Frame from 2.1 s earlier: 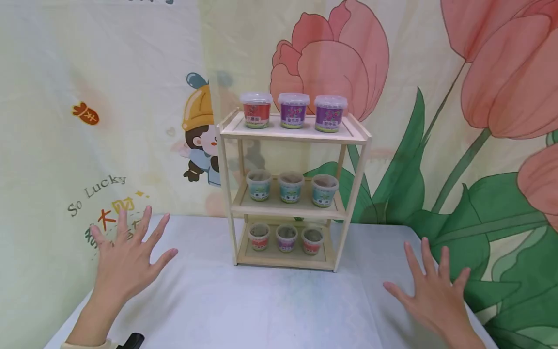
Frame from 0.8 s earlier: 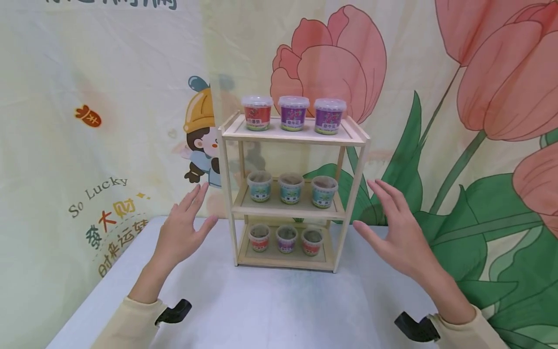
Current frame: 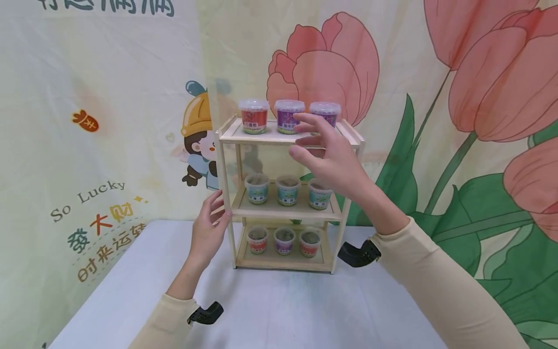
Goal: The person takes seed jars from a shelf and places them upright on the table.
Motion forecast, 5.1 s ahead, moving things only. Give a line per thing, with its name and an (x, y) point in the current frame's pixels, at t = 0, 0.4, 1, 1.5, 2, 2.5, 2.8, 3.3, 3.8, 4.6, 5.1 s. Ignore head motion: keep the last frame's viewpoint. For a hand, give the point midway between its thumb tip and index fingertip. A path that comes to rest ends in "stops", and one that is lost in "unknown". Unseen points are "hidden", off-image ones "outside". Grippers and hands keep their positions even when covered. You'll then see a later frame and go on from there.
red-label seed jar: (254, 116) (254, 116) (254, 116) (251, 116) (250, 116) (249, 117) (247, 117) (250, 117) (260, 158) (266, 233) (259, 248)
right hand: (290, 133) (263, 110) (254, 108) (244, 111) (246, 113) (246, 113) (244, 113) (246, 114) (258, 158) (263, 238) (256, 256)

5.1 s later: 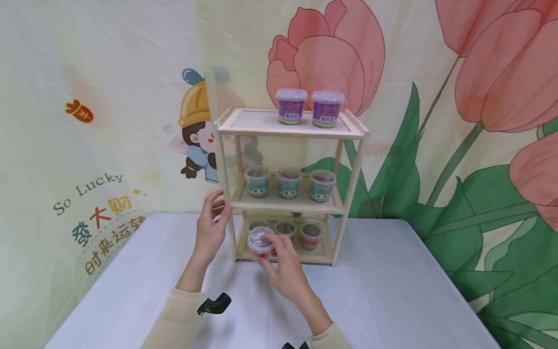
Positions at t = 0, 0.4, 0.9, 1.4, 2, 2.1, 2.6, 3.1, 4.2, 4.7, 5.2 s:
red-label seed jar: (261, 242) (249, 260) (240, 268) (238, 274) stops
right hand: (257, 250) (244, 264) (234, 273) (234, 278) (242, 278) (246, 273) (283, 192) (303, 113) (280, 104) (280, 103) (281, 111)

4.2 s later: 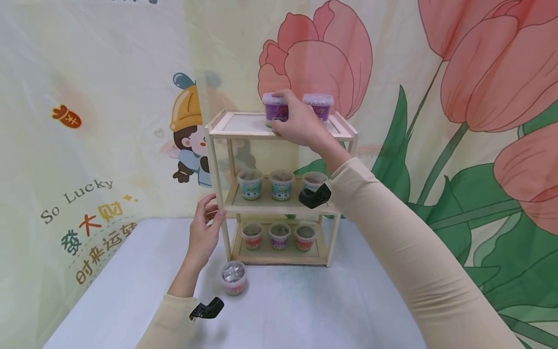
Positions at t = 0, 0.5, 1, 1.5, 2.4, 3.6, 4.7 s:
purple-label seed jar: (277, 111) (277, 110) (277, 113) (279, 154) (274, 221) (262, 266) (261, 276)
right hand: (271, 107) (272, 106) (272, 115) (274, 154) (268, 225) (256, 271) (257, 280)

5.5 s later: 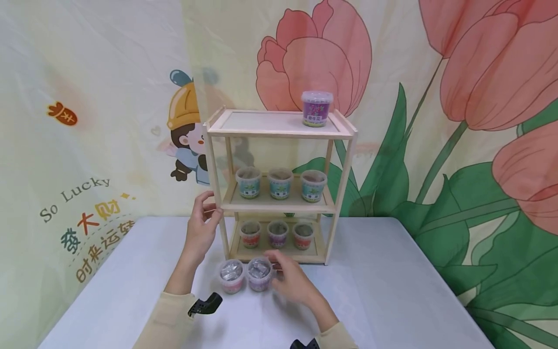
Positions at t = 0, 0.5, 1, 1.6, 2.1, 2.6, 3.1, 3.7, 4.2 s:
purple-label seed jar: (316, 109) (316, 109) (316, 109) (316, 109) (317, 109) (319, 99) (324, 119) (331, 166) (310, 217)
right hand: (265, 268) (298, 192) (329, 102) (313, 98) (310, 106) (314, 94) (319, 117) (325, 167) (305, 222)

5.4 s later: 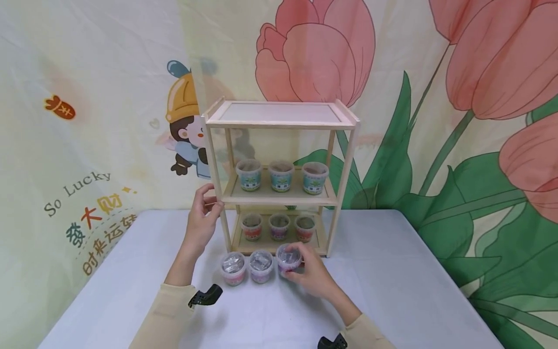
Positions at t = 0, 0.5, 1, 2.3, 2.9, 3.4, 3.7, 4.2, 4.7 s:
teal-label seed jar: (249, 175) (249, 175) (249, 175) (249, 175) (248, 176) (247, 177) (247, 178) (248, 179) (263, 187)
right hand: (283, 263) (282, 268) (286, 268) (256, 187) (244, 177) (240, 176) (239, 177) (240, 179) (257, 189)

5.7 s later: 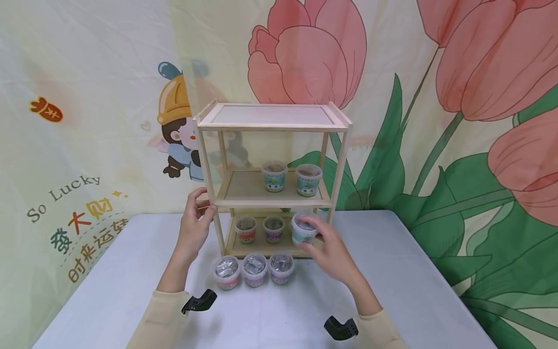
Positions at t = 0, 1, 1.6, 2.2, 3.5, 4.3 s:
teal-label seed jar: (303, 229) (311, 252) (308, 264) stops
right hand: (298, 233) (306, 256) (303, 268) (303, 268) (297, 234) (272, 183)

